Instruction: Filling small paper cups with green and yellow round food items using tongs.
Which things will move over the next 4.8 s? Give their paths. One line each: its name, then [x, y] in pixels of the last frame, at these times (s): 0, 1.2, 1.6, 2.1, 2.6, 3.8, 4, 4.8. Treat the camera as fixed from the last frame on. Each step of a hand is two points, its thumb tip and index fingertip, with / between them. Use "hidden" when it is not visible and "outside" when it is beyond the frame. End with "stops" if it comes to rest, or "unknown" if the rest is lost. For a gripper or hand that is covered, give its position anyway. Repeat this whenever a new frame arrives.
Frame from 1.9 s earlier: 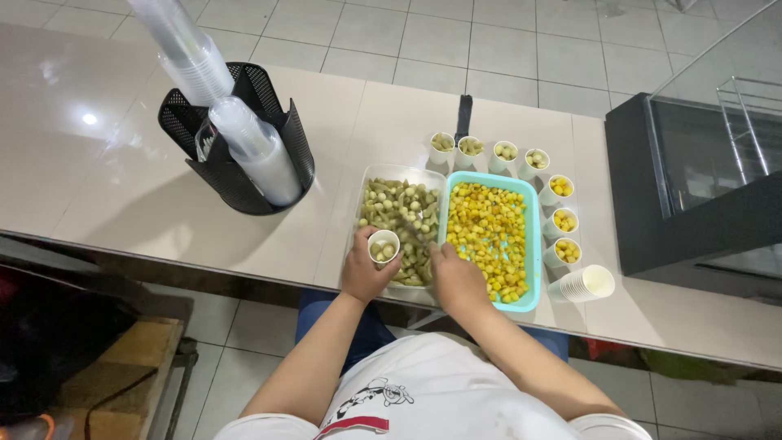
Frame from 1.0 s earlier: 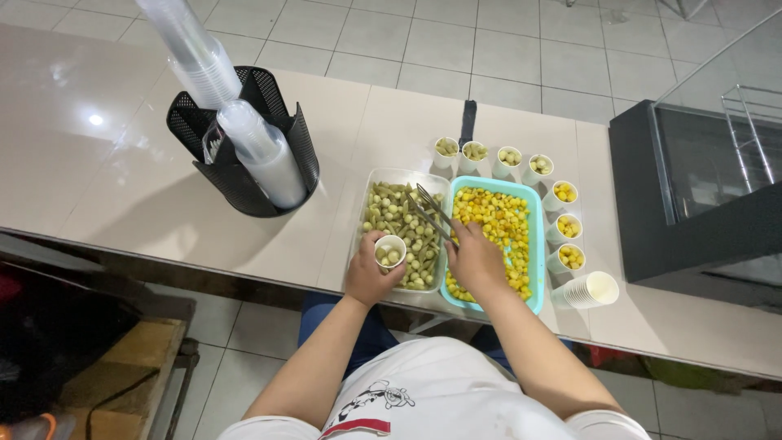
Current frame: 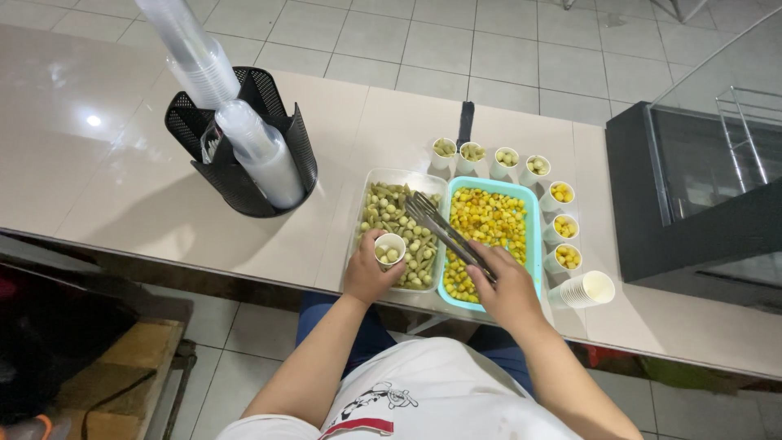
metal tongs: [450, 236] [440, 266] [445, 259] [449, 248] [426, 267] [436, 221] [436, 247] [437, 252]
right hand: [469, 269]/[472, 242] [467, 299]/[463, 269] [471, 295]/[471, 263] [467, 279]/[473, 254] [442, 289]/[438, 264] [451, 260]/[446, 233] [457, 272]/[446, 251] [456, 272]/[451, 252]

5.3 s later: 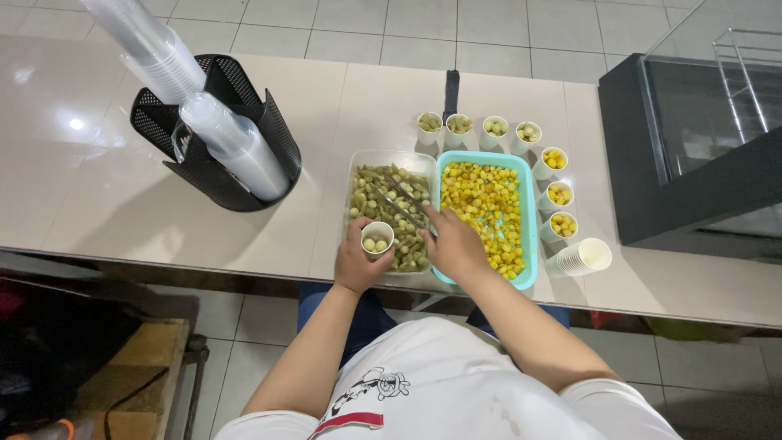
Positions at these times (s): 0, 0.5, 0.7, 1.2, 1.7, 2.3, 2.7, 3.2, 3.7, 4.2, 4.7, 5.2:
small white paper cup with green balls: [378, 238] [376, 235] [374, 234] [373, 234] [367, 231] [370, 235] [374, 236] [369, 232] stops
metal tongs: [409, 204] [422, 212] [431, 227] [429, 244] [418, 266] [436, 232] [423, 219] [415, 251] [425, 201] [414, 236] [411, 269] [425, 238]
left hand: [392, 248]/[370, 223] [392, 246]/[367, 220] [390, 244]/[366, 219] [390, 242]/[366, 218] [384, 237]/[357, 214] [388, 244]/[364, 221] [389, 246]/[366, 222] [384, 241]/[362, 217] [385, 243]/[363, 218] [384, 239]/[361, 215] stops
right hand: [423, 232]/[425, 206] [439, 236]/[439, 215] [456, 253]/[452, 228] [456, 271]/[451, 243] [440, 280]/[433, 263] [453, 252]/[448, 233] [438, 240]/[432, 224] [436, 270]/[427, 253] [445, 230]/[441, 210] [435, 260]/[427, 239] [439, 285]/[425, 267] [445, 259]/[438, 241]

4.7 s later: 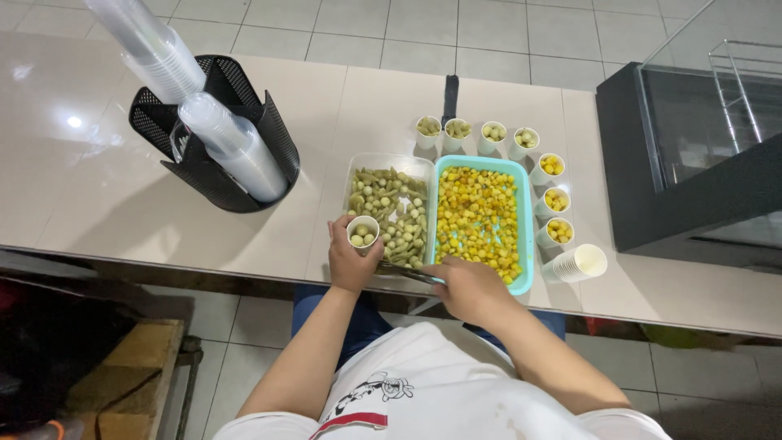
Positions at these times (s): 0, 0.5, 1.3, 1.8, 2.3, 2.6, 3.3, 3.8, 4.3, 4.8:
metal tongs: [411, 273] [425, 242] [411, 242] [426, 240] [431, 245] [415, 254] [430, 237] [407, 273] [407, 245] [441, 203]
right hand: [438, 289]/[425, 270] [445, 263]/[438, 245] [433, 266]/[429, 243] [454, 271]/[450, 243] [453, 267]/[451, 242] [439, 277]/[435, 256] [457, 268]/[454, 239] [426, 287]/[415, 270] [428, 265]/[420, 246] [459, 235]/[458, 212]

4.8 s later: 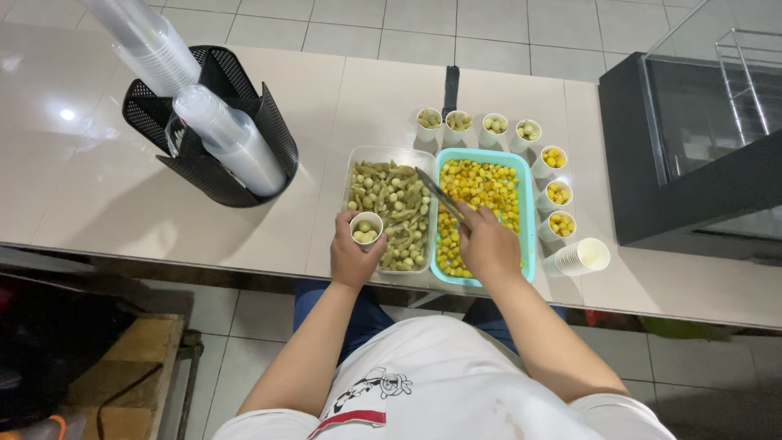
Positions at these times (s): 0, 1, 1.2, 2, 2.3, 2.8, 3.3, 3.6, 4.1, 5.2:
metal tongs: [442, 197] [418, 237] [428, 242] [402, 251] [416, 223] [420, 219] [413, 244] [424, 216] [411, 202] [421, 234]
right hand: [460, 229]/[459, 205] [442, 256]/[432, 241] [456, 262]/[445, 243] [418, 266]/[409, 248] [438, 249]/[435, 228] [440, 249]/[438, 225] [436, 268]/[427, 248] [445, 242]/[440, 222] [432, 234]/[424, 219] [439, 258]/[439, 236]

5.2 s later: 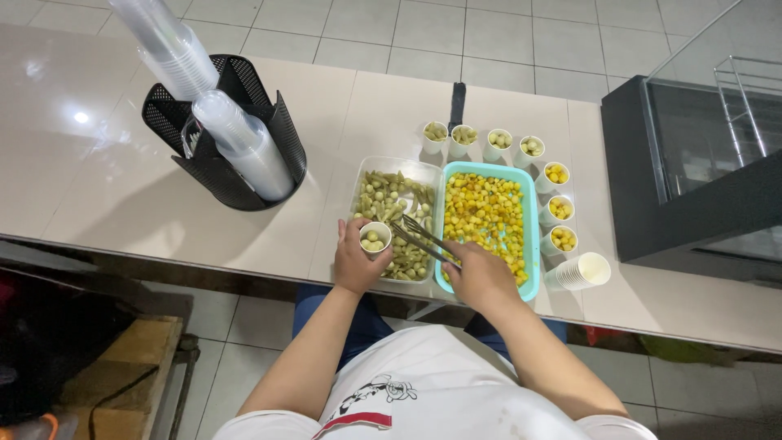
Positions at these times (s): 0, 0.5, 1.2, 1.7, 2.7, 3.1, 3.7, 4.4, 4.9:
metal tongs: [428, 241] [433, 243] [446, 237] [406, 274] [427, 209] [416, 245] [416, 274] [438, 221] [423, 226]
right hand: [445, 266]/[446, 244] [448, 262]/[447, 244] [466, 265]/[467, 239] [423, 289]/[410, 270] [452, 246]/[447, 222] [438, 271]/[431, 251] [449, 289]/[435, 278] [460, 250]/[456, 230] [445, 255]/[438, 237]

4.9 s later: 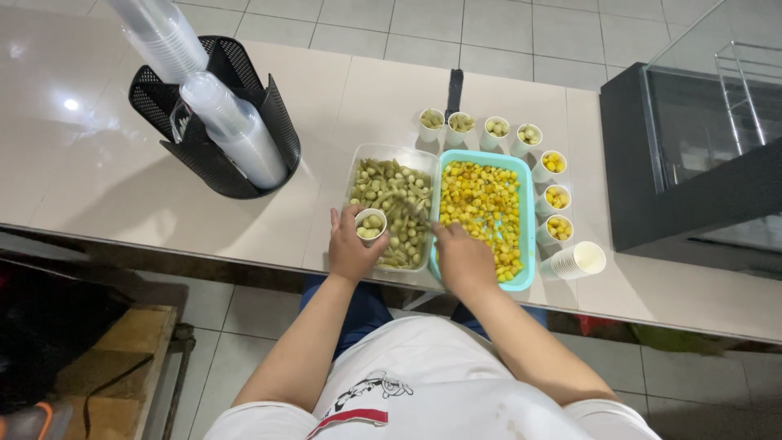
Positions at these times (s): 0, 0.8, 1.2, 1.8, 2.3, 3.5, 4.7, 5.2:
metal tongs: [418, 216] [422, 206] [428, 212] [430, 226] [400, 263] [433, 183] [407, 266] [410, 225]
right hand: [439, 246]/[433, 227] [438, 233]/[442, 212] [444, 237]/[442, 215] [453, 256]/[454, 228] [419, 277]/[409, 263] [450, 217]/[448, 195] [436, 280]/[423, 265] [435, 248]/[428, 232]

